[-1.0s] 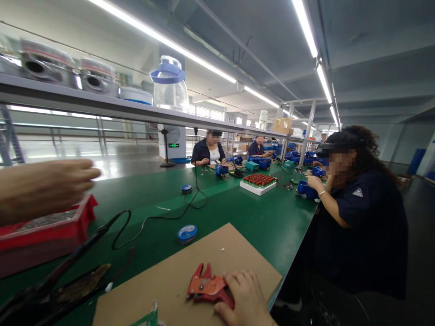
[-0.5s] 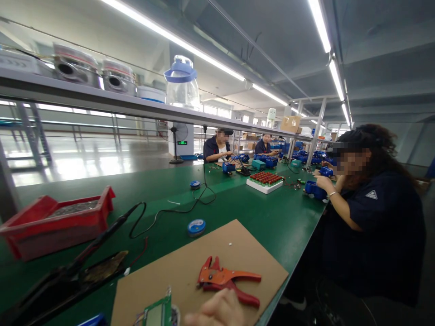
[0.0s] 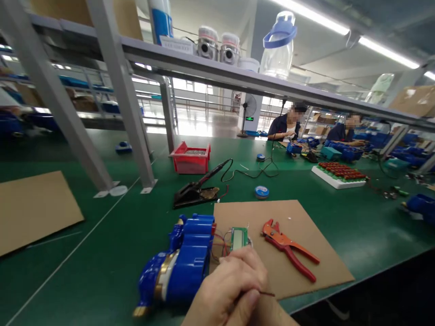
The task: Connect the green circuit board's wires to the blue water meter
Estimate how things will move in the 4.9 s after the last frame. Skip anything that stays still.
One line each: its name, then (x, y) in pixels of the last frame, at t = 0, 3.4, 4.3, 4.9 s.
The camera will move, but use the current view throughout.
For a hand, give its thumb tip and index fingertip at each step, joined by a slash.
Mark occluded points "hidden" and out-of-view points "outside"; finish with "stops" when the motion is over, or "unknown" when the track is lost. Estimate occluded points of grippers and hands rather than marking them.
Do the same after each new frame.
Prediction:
red and black meter wire: (265, 292) (225, 248) hidden (229, 296)
left hand: (253, 292)/(265, 301) (214, 226)/(213, 230) unknown
right hand: (228, 269)/(222, 268) (234, 264)/(242, 221) (238, 265)/(243, 224) (239, 265)/(245, 221)

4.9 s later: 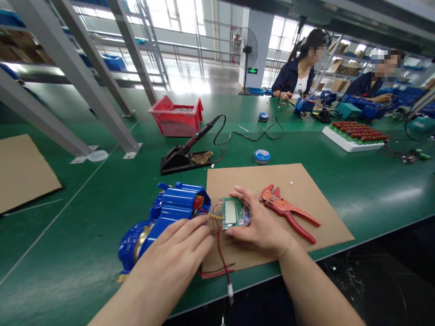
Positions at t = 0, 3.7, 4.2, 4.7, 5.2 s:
blue water meter: (163, 220) (163, 220) (163, 220) (163, 220) (162, 239)
green circuit board with LCD: (233, 212) (215, 209) (220, 210) (224, 211) (225, 220)
red and black meter wire: (212, 270) hidden hidden (206, 264) (174, 276)

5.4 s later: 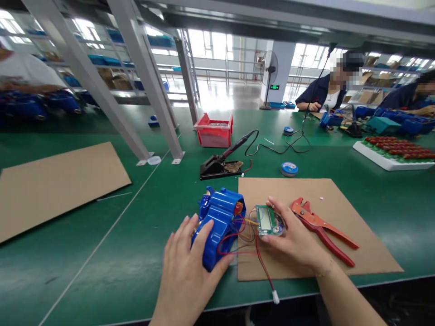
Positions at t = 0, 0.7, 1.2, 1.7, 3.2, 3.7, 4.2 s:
blue water meter: (217, 225) (216, 215) (217, 210) (218, 193) stops
green circuit board with LCD: (267, 220) (269, 218) (271, 213) (274, 207) stops
red and black meter wire: (230, 253) (230, 253) (230, 253) (252, 239) (285, 222) (309, 234) (292, 235)
left hand: (222, 247)/(208, 221) (228, 236)/(206, 213) (235, 247)/(245, 224) (227, 242)/(245, 244) (230, 206)/(253, 207) unknown
right hand: (264, 237)/(266, 201) (263, 235)/(265, 200) (264, 233)/(265, 197) (301, 229)/(299, 203) (323, 245)/(311, 239) (297, 253)/(300, 222) (276, 236)/(275, 235)

